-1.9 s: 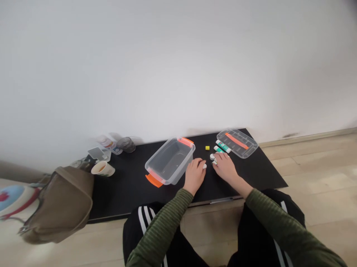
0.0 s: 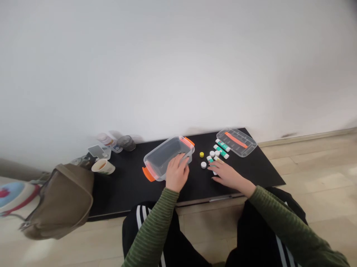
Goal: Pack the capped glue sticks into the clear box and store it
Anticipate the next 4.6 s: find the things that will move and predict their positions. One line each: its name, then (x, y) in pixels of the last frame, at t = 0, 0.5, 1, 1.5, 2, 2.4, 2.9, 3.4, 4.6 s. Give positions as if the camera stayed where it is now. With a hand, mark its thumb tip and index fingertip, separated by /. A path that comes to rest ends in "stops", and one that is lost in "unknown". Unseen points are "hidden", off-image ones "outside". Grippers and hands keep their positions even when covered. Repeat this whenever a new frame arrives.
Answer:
green and white glue stick: (211, 162) (211, 162) (211, 162) (211, 162) (208, 163) (203, 166) (203, 163) (203, 163) (205, 166)
white glue stick cap: (204, 165) (204, 165) (204, 165) (203, 164) (198, 162) (194, 162) (195, 163) (196, 165) hidden
left hand: (187, 166)/(190, 160) (187, 165)/(194, 190) unknown
right hand: (214, 178)/(207, 171) (240, 185)/(228, 200) (216, 160)/(223, 177) (213, 167)/(218, 167) (210, 171)/(216, 174) (209, 175)/(211, 174) (212, 170)/(210, 165) (212, 171)/(211, 166) (202, 172)/(207, 169)

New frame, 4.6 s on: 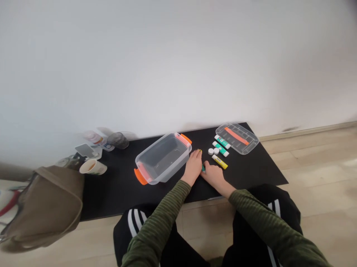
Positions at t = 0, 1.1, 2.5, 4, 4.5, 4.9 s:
green and white glue stick: (203, 168) (199, 163) stops
yellow glue stick: (220, 162) (218, 160) (204, 169) (206, 167) (209, 163) (208, 168)
yellow glue stick cap: (200, 151) (195, 166) (196, 165) (199, 164) hidden hidden
left hand: (201, 160)/(205, 153) (195, 169)/(199, 163) (199, 166)/(198, 161) (200, 168)/(200, 160) (204, 162)/(209, 157) (212, 154)/(215, 148)
right hand: (200, 170)/(205, 168) (217, 162)/(216, 160) (209, 173)/(206, 168) (210, 170)/(207, 167) (207, 165)/(209, 165) (223, 151)/(221, 149)

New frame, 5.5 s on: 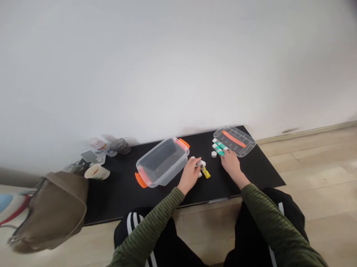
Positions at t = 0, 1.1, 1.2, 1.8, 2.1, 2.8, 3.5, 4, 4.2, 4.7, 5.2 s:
green and white glue stick: (219, 150) (208, 167) (209, 167) (209, 170) (209, 172) (210, 165) stops
green and white glue stick: (220, 144) (220, 144) (220, 144) (220, 144) (220, 144) (220, 144) (219, 144) (215, 146) (214, 148) (204, 161) (208, 165)
white glue stick cap: (202, 163) (194, 164) (195, 165) (197, 168) (198, 169) hidden hidden hidden hidden hidden hidden
white glue stick cap: (214, 154) (214, 154) (214, 154) (214, 154) (214, 154) (214, 154) (214, 152) (203, 164) (200, 168) (193, 163) (196, 166)
left hand: (201, 166)/(203, 159) (192, 164)/(193, 164) (193, 164)/(194, 164) (196, 168)/(198, 165) (197, 169)/(199, 167) (198, 165)/(200, 159) (215, 157)/(218, 155) (205, 166)/(205, 162) (199, 168)/(199, 164) (190, 164)/(192, 162) (192, 166)/(193, 164)
right hand: (222, 156)/(222, 153) (215, 173)/(210, 166) (216, 172)/(210, 166) (216, 174)/(210, 168) (215, 176)/(211, 170) (214, 170)/(213, 169) (223, 153)/(222, 152) (218, 153)/(217, 149) (217, 154)/(217, 152) (208, 167)/(205, 161) (214, 169)/(208, 163)

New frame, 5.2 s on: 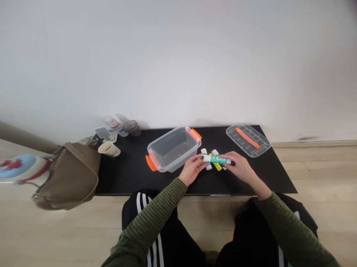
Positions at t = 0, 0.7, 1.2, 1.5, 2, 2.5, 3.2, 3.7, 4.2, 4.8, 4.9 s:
clear plastic box with orange latches: (174, 149) (174, 149) (174, 149) (175, 150) (176, 154) (178, 158) stops
green and white glue stick: (218, 156) (218, 156) (218, 156) (218, 156) (218, 156) (218, 156) (218, 156) (220, 158) (224, 155) (173, 157) (171, 159)
green and white glue stick: (219, 159) (217, 162) (213, 169) (207, 163) (179, 153) (159, 169) (158, 173) (159, 173) (160, 174) stops
left hand: (203, 158)/(203, 156) (205, 161)/(205, 157) (206, 163)/(205, 156) (158, 146)/(153, 141) (156, 157)/(155, 152) (157, 165)/(156, 157) (157, 165)/(155, 157) (156, 166)/(154, 157) (157, 166)/(155, 158) (159, 167)/(157, 159) (159, 167)/(157, 159)
right hand: (225, 164)/(219, 158) (224, 167)/(218, 160) (216, 176)/(211, 172) (211, 169)/(208, 169) (185, 160)/(186, 157) (161, 172)/(164, 166) (211, 155)/(210, 152) (223, 161)/(225, 160) (226, 160)/(228, 159) (176, 161)/(182, 161) (174, 163)/(180, 162)

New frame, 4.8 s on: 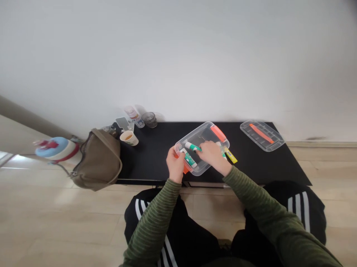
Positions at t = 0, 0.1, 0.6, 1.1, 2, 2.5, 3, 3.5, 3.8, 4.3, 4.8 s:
green and white glue stick: (222, 152) (222, 152) (222, 152) (222, 152) (218, 153) (236, 136) (198, 148) (196, 153) (197, 155) (199, 155) (201, 155)
green and white glue stick: (193, 147) (190, 148) (191, 153) (193, 155) (192, 157) (193, 157) (193, 156) (192, 156) (193, 157) (195, 158) (197, 158)
right hand: (197, 150)/(201, 150) (194, 153)/(198, 152) (196, 157)/(196, 156) (231, 150)/(227, 148) (217, 156)/(222, 156) (232, 143)/(234, 142) (200, 153)/(204, 151) (202, 155)/(202, 154) (213, 143)/(209, 141) (230, 154)/(229, 153) (229, 156)/(229, 154)

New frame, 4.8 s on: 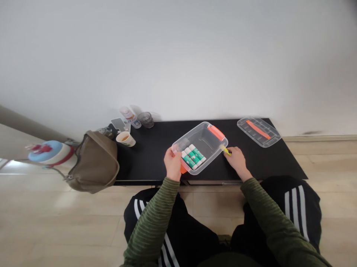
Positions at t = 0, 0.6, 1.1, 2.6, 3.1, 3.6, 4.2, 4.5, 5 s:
clear plastic box with orange latches: (200, 148) (206, 151) (224, 154) (227, 149) stops
clear lid with orange handle: (259, 131) (259, 131) (259, 131) (259, 130) (256, 129) (270, 118) (230, 138) (228, 146) (228, 146)
green and white glue stick: (197, 154) (203, 155) (217, 157) (227, 151) (234, 149) stops
green and white glue stick: (194, 156) (198, 157) (211, 158) (217, 154) stops
green and white glue stick: (189, 160) (193, 160) (205, 160) (212, 154) stops
yellow glue stick: (226, 151) (234, 139) (223, 155) (238, 150) stops
left hand: (181, 153)/(178, 146) (186, 153)/(185, 145) (201, 151)/(201, 143) (206, 144)/(205, 139) (205, 144)/(205, 138) (206, 143)/(206, 138) (203, 135)/(204, 138) (201, 133)/(205, 138) (207, 137)/(207, 137)
right hand: (226, 153)/(226, 151) (233, 143)/(234, 140) (222, 155)/(224, 154) (259, 146)/(258, 144) (263, 142)/(262, 141) (291, 131)/(303, 127) (249, 126)/(247, 124) (240, 131)/(238, 128) (236, 133)/(236, 128)

